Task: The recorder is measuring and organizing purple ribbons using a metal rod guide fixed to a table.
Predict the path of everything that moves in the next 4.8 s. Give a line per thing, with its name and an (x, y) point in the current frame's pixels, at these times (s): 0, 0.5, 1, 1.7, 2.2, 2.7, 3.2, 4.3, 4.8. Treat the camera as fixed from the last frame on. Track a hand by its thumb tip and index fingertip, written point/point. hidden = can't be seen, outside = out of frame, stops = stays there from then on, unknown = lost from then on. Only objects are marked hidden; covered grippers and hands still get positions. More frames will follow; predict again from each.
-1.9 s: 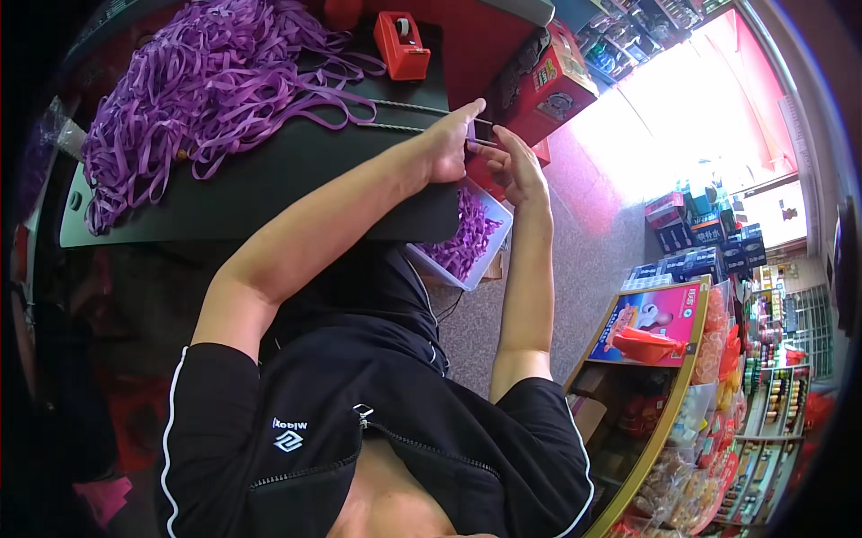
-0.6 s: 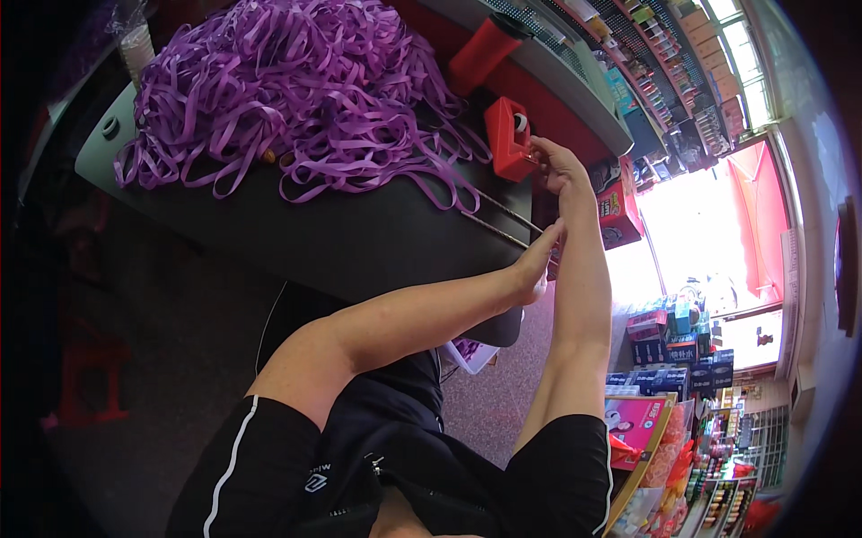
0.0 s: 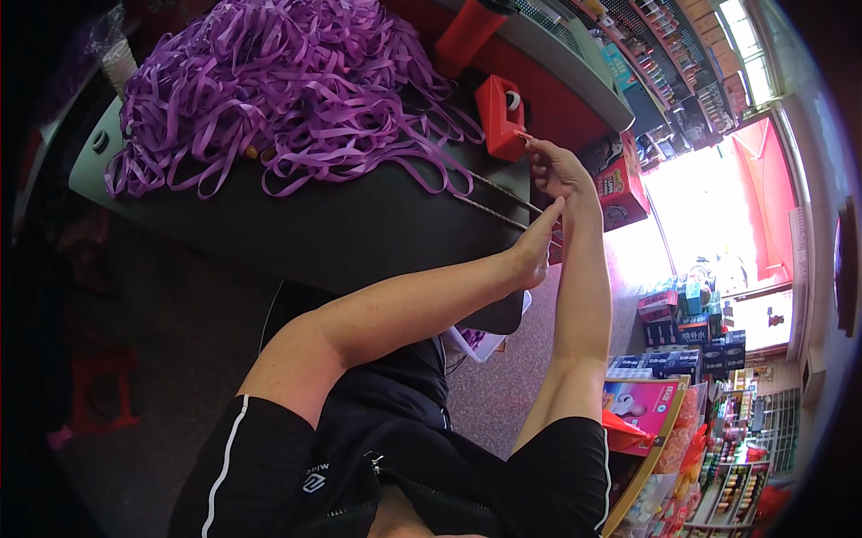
piece of clear tape: (521, 134) (526, 137) (521, 133) (568, 221) (565, 222) (565, 229) (559, 229) hidden hidden
left hand: (560, 200)/(573, 209) (560, 199)/(584, 211) (556, 190)/(584, 204) (554, 196)/(564, 212) (554, 230)/(558, 230) (557, 231)/(554, 228) (559, 234)/(557, 228) (551, 209)/(547, 208) (553, 210)/(550, 209)
right hand: (533, 142)/(532, 147) (527, 144)/(530, 151) (524, 141)/(526, 146) (583, 224)/(570, 226) (570, 234)/(557, 225) (582, 233)/(579, 222) (567, 239)/(560, 231) (544, 223)/(539, 224) (544, 220)/(542, 224)

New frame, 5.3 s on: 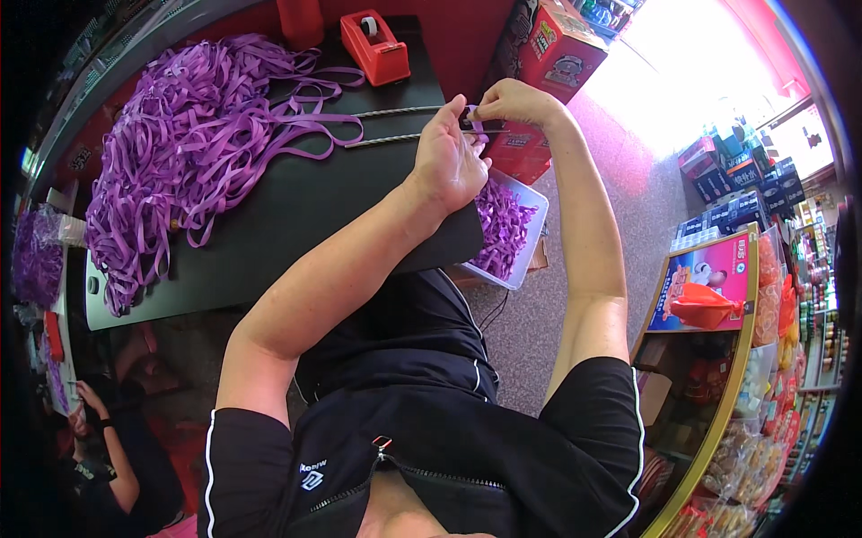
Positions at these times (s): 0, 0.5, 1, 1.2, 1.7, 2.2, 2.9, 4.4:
right hand: (474, 118)/(489, 119) (473, 122)/(486, 115) (499, 125)/(486, 123) (473, 126)/(450, 117) (474, 133)/(454, 122) (491, 112)/(477, 121) (498, 111)/(490, 119) (476, 123)/(493, 122)

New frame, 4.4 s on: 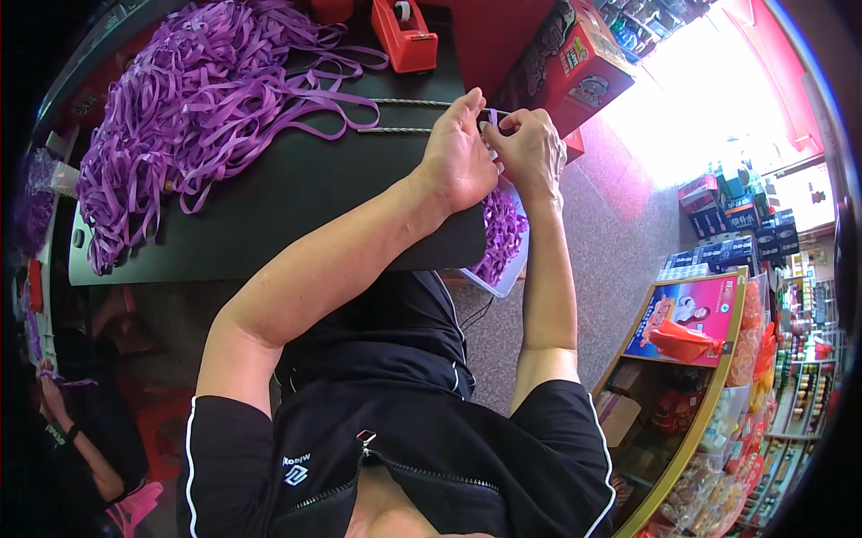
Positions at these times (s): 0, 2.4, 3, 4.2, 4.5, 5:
purple ribbon: (493, 120) (498, 132) (502, 135) (511, 136) (516, 137) (518, 136)
left hand: (473, 92)/(491, 99) (456, 141)/(464, 127) stops
right hand: (493, 128)/(510, 129) (502, 142)/(497, 150) (512, 110)/(505, 113) (516, 115)/(507, 116) (518, 117)/(510, 117) (523, 145)/(517, 152)

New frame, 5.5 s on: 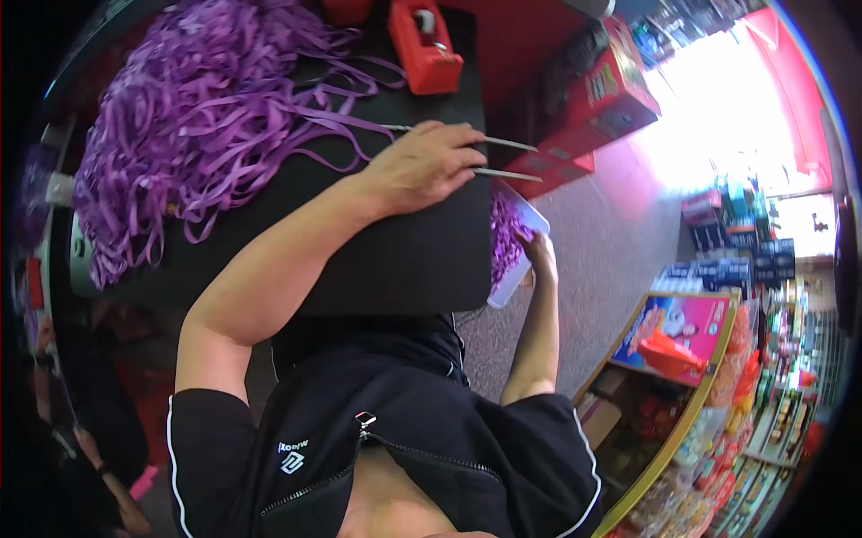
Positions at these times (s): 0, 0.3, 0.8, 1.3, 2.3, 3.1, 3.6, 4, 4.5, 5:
purple ribbon: hidden hidden hidden hidden (444, 92) (432, 294) (460, 256) (453, 244) (510, 277) (561, 320)
left hand: (474, 178)/(486, 163) (487, 227)/(497, 214) (392, 335)/(394, 318) (329, 317)/(307, 289) (312, 326)/(312, 310) (303, 156)/(314, 152) (168, 58)/(180, 39) (161, 59)/(170, 53) (292, 159)/(332, 132) (577, 305)/(590, 283)
right hand: (524, 225)/(527, 222) (568, 199)/(566, 192) (355, 123)/(354, 113) (208, 124)/(209, 98) (555, 5)/(520, 6) (518, 339)/(511, 332) (531, 292)/(522, 287) (574, 277)/(563, 266) (621, 294)/(605, 280) (614, 306)/(590, 303)

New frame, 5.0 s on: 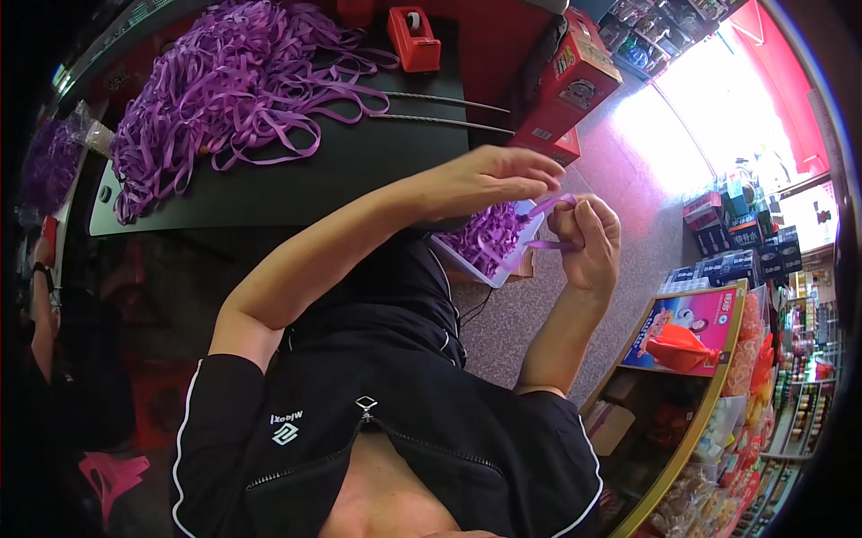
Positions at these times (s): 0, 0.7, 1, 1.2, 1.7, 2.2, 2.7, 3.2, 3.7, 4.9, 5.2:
purple ribbon: (536, 222) (493, 267) (500, 258) (526, 241) (517, 130) (481, 117) (481, 124) (471, 127) (465, 150) (462, 157) (457, 158)
left hand: (543, 191)/(556, 183) (515, 240)/(519, 244) (516, 226)/(523, 233) (528, 204)/(529, 208) (519, 105)/(521, 109) (482, 93)/(482, 90) (479, 107)/(476, 106) stops
right hand: (583, 201)/(561, 203) (572, 230)/(565, 216) (537, 238)/(524, 232) (546, 232)/(539, 227) (527, 138)/(525, 132) (487, 128)/(488, 123) (499, 125)/(493, 119) (467, 140)/(464, 136) (454, 195)/(455, 195) (453, 200)/(455, 200) (441, 208)/(445, 208)

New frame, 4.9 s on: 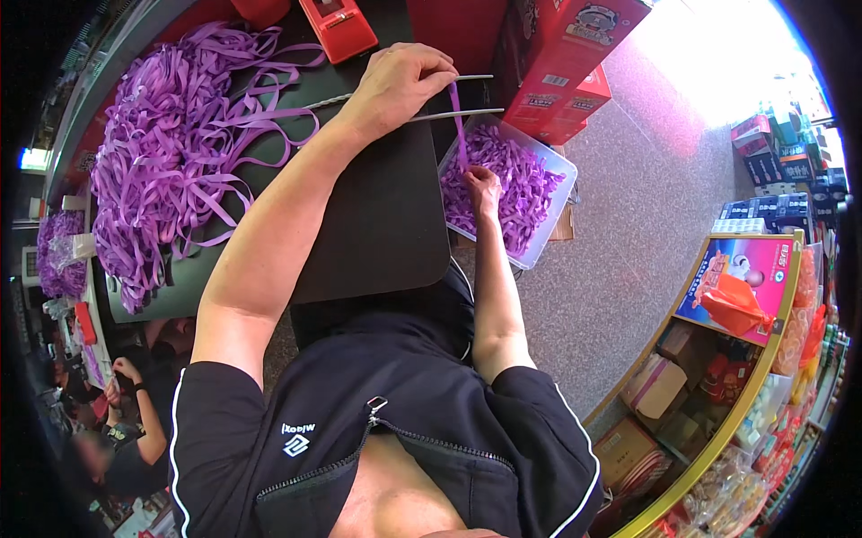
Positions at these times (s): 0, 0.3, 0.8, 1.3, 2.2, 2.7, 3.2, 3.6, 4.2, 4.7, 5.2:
purple ribbon: (459, 129) (453, 132) (448, 134) (455, 143) (480, 201) (483, 210) (494, 220) (522, 202) (468, 12) (464, 57) (494, 112)
left hand: (450, 77)/(448, 70) (452, 74)/(448, 68) (446, 74)/(443, 68) (446, 72)/(440, 63) (455, 72)/(451, 70) (460, 71)/(453, 69) (464, 70)/(455, 67) (464, 69)/(458, 67) (450, 82)/(461, 78) (438, 92)/(453, 84) (448, 85)/(456, 75)
right hand: (466, 172)/(470, 169) (454, 184)/(459, 182) (452, 192)/(451, 185) (461, 207)/(460, 202) (493, 318)/(493, 317) (479, 344)/(484, 342) (495, 358)/(510, 366) (556, 384)/(563, 369) unknown

